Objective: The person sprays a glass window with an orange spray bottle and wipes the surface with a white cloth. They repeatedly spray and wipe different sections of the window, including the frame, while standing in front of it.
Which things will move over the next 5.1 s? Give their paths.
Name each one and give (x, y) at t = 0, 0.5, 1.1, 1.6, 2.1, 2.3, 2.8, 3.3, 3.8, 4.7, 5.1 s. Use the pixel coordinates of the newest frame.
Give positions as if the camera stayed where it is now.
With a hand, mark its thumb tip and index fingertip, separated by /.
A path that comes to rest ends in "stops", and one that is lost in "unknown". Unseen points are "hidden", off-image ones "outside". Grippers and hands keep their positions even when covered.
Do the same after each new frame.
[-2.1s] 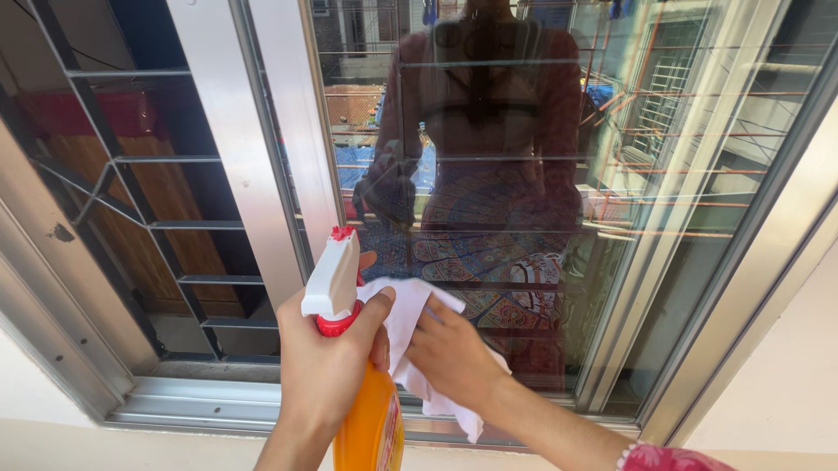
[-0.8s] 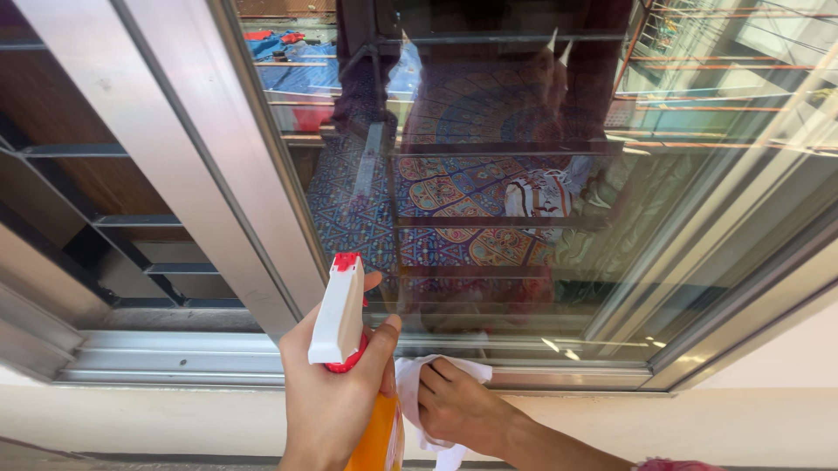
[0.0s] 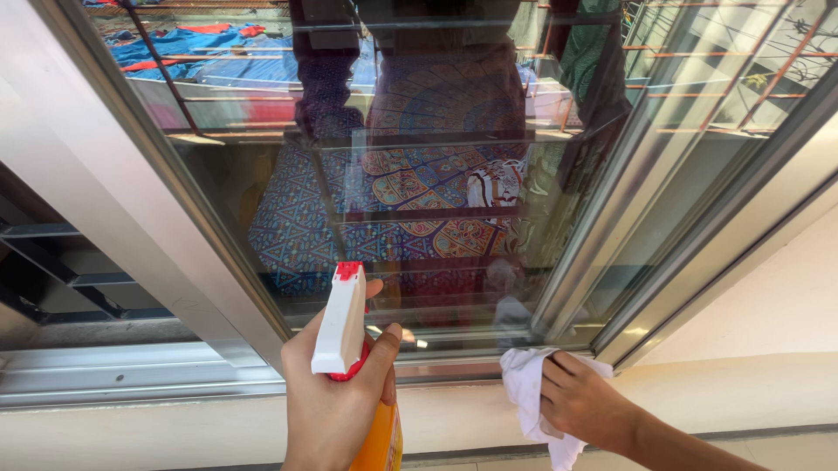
orange spray bottle: (364, 403) (400, 388) (427, 389) (360, 441) outside outside outside outside outside outside outside
white cloth: (542, 399) (609, 393) (581, 394) (424, 416) (360, 449) (363, 456) (427, 462) (554, 452) (670, 459) outside outside
left hand: (398, 325)/(380, 279) (436, 317)/(413, 277) (462, 317)/(440, 274) (393, 360)/(371, 303) (277, 438)/(265, 373) (256, 470)/(246, 392) outside/(281, 412) outside/(371, 409) outside/(455, 415) outside/(309, 415) outside/(276, 398)
right hand: (554, 414)/(552, 398) (614, 402)/(610, 383) (603, 410)/(591, 395) (438, 425)/(430, 412) (352, 451)/(350, 442) (350, 456)/(353, 445) (425, 456)/(415, 445) (565, 444)/(567, 434) (659, 449)/(660, 430) (472, 469)/(459, 442) outside/(391, 466)

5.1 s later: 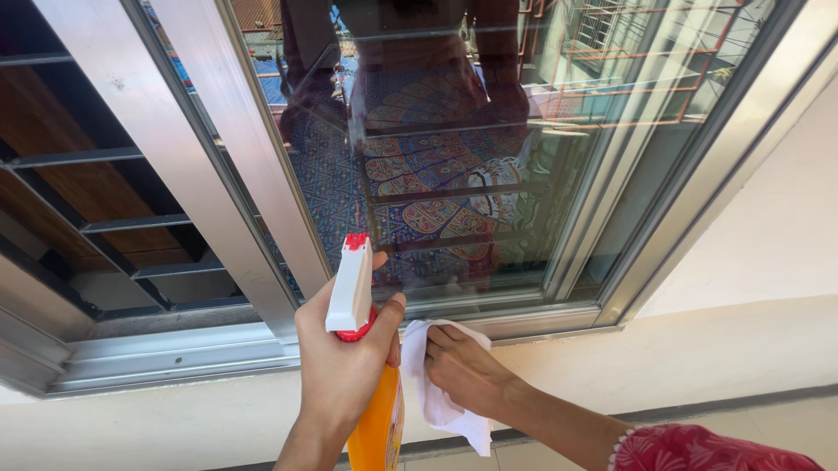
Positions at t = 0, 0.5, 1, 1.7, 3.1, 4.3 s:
orange spray bottle: (368, 370) (367, 376) (408, 408) (410, 424) (321, 462) (358, 444)
white cloth: (443, 383) (411, 374) (493, 363) (613, 348) (386, 370) (434, 401)
left hand: (401, 301)/(387, 257) (394, 307)/(376, 267) (430, 326)/(398, 285) (438, 342)/(407, 296) (351, 388)/(336, 341) (377, 384)/(369, 369)
right hand: (455, 382)/(442, 366) (403, 365)/(386, 363) (514, 358)/(487, 338) (621, 349)/(607, 335) (415, 335)/(392, 333) (421, 346)/(412, 338)

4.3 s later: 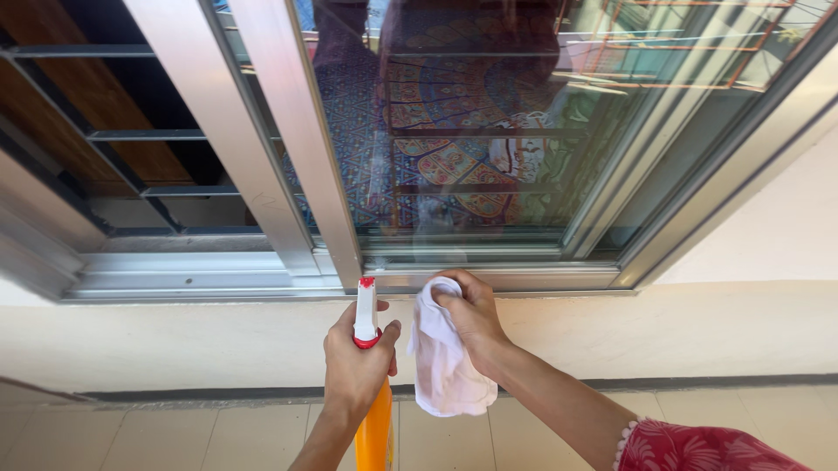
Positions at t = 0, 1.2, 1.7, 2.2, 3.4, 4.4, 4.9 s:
orange spray bottle: (372, 382) (355, 384) (352, 386) (362, 373) (364, 369) (347, 381) (340, 384)
white cloth: (448, 351) (446, 331) (400, 331) (455, 330) (437, 244) (418, 253) (429, 294)
left hand: (395, 327)/(386, 312) (382, 328)/(374, 309) (377, 329)/(371, 308) (388, 316)/(379, 297) (388, 317)/(378, 295) (368, 324)/(359, 303) (363, 326)/(354, 304)
right hand: (439, 296)/(431, 288) (455, 312)/(429, 299) (400, 309)/(387, 295) (471, 311)/(445, 300) (412, 246)/(377, 215) (405, 253)/(372, 232) (419, 297)/(393, 277)

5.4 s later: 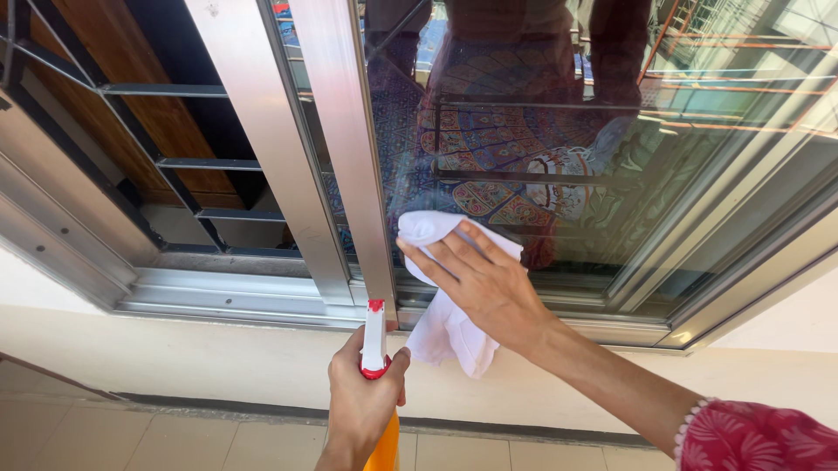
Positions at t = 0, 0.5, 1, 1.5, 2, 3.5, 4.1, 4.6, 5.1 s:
orange spray bottle: (380, 403) (379, 397) (386, 400) (409, 393) (452, 392) (412, 414) (412, 416) (415, 415) (419, 411)
white cloth: (456, 285) (475, 338) (485, 301) (497, 330) (551, 332) (514, 322) (521, 319) (521, 324) (542, 281)
left hand: (407, 350)/(397, 329) (410, 347)/(402, 326) (418, 350)/(408, 324) (445, 347)/(439, 322) (492, 349)/(485, 307) (452, 368)/(444, 325) (451, 372)/(444, 329) (456, 369)/(448, 325) (460, 363)/(452, 320)
right hand: (451, 278)/(409, 237) (458, 341)/(428, 320) (471, 299)/(429, 261) (489, 335)/(449, 303) (538, 332)/(495, 296) (509, 320)/(466, 288) (511, 316)/(471, 277) (507, 321)/(472, 284) (529, 271)/(495, 223)

